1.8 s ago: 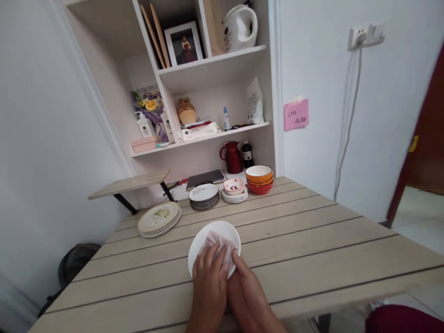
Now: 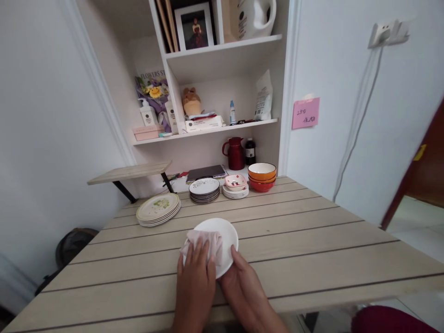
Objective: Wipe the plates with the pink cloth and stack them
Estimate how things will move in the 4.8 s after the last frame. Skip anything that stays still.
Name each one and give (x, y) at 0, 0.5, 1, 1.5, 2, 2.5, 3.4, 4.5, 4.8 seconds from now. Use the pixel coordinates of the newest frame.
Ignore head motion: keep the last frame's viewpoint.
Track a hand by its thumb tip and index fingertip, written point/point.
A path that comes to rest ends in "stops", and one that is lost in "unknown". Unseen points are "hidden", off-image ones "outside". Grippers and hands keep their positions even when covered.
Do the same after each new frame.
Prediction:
left hand: (208, 261)/(210, 242) (209, 276)/(213, 251) (213, 273)/(215, 250) (213, 270)/(216, 247) (214, 272)/(216, 248) stops

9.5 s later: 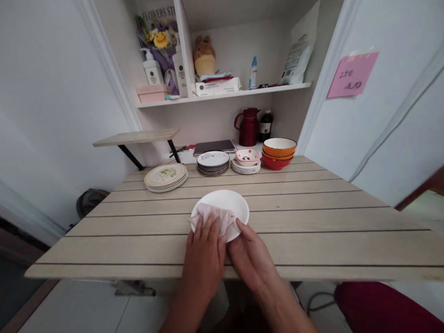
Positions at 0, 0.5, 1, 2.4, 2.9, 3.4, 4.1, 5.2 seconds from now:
pink cloth: (213, 219) (213, 220) (213, 219) (211, 203) (224, 212) (228, 208) (223, 215) (217, 224)
left hand: (221, 239)/(219, 220) (222, 239)/(220, 221) (221, 239)/(219, 220) (220, 210)/(216, 199) (225, 219)/(235, 211) (235, 213)/(233, 201) (224, 218)/(225, 210) (218, 234)/(215, 219)
right hand: (236, 218)/(228, 207) (236, 217)/(227, 207) (236, 218)/(227, 206) (238, 212)/(229, 201) (240, 213)/(230, 205) (238, 208)/(226, 199) (239, 213)/(226, 207) (237, 215)/(222, 210)

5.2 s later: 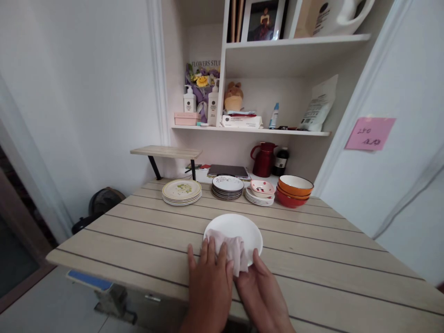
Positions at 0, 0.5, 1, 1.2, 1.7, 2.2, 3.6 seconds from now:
pink cloth: (228, 250) (211, 243) (219, 234) (223, 233) (229, 238) (242, 244) (233, 233)
left hand: (229, 262)/(227, 245) (209, 254)/(209, 237) (222, 241)/(221, 231) (222, 242)/(226, 231) (227, 244)/(232, 232) (242, 256)/(252, 242) (236, 241)/(234, 229)
right hand: (252, 246)/(236, 236) (252, 245)/(244, 232) (256, 243)/(246, 231) (256, 244)/(249, 232) (257, 244)/(246, 232) stops

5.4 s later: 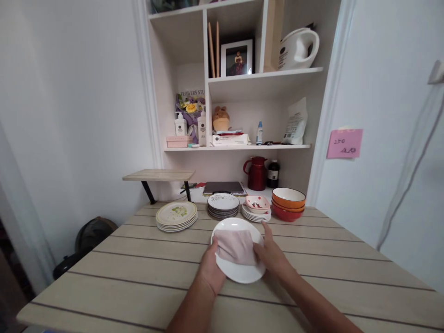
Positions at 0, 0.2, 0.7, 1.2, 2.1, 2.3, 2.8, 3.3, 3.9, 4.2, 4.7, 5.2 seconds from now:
plain white plate: (239, 251) (237, 249) (230, 247) (229, 245) (231, 242) stops
pink cloth: (234, 247) (230, 244) (220, 241) (229, 252) (222, 244) (217, 244) (220, 234) (223, 248) (221, 232) (233, 226) (219, 243) (221, 227)
left hand: (222, 236)/(234, 233) (221, 235)/(234, 233) (214, 236)/(224, 232) (215, 235)/(225, 231) (215, 233)/(225, 228) (219, 235)/(227, 227) (218, 233)/(224, 226) (221, 233)/(229, 233) (222, 232)/(226, 225) (220, 233)/(223, 226) (220, 232)/(229, 229) (223, 233)/(228, 227)
right hand: (255, 245)/(259, 222) (247, 231)/(239, 218) (225, 245)/(221, 233) (242, 255)/(233, 248) (235, 251)/(225, 240) (223, 253)/(219, 238) (225, 239)/(224, 228) (231, 259)/(230, 245) (229, 237)/(226, 226) (241, 232)/(241, 226) (228, 249)/(227, 240) (228, 236)/(227, 223)

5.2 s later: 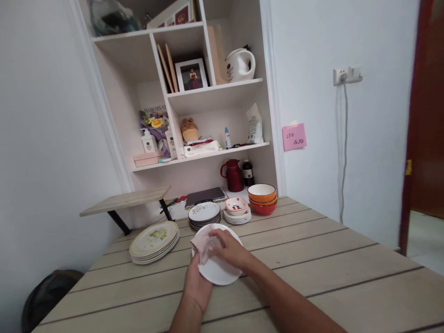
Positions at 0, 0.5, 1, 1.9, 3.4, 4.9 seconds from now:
pink cloth: (203, 243) (215, 234) (206, 261) (205, 259) (217, 247) (208, 243)
right hand: (212, 252)/(209, 237) (222, 241)/(217, 235) (214, 269)/(209, 261) (211, 266)/(210, 257) (223, 252)/(224, 246) (213, 251)/(213, 243)

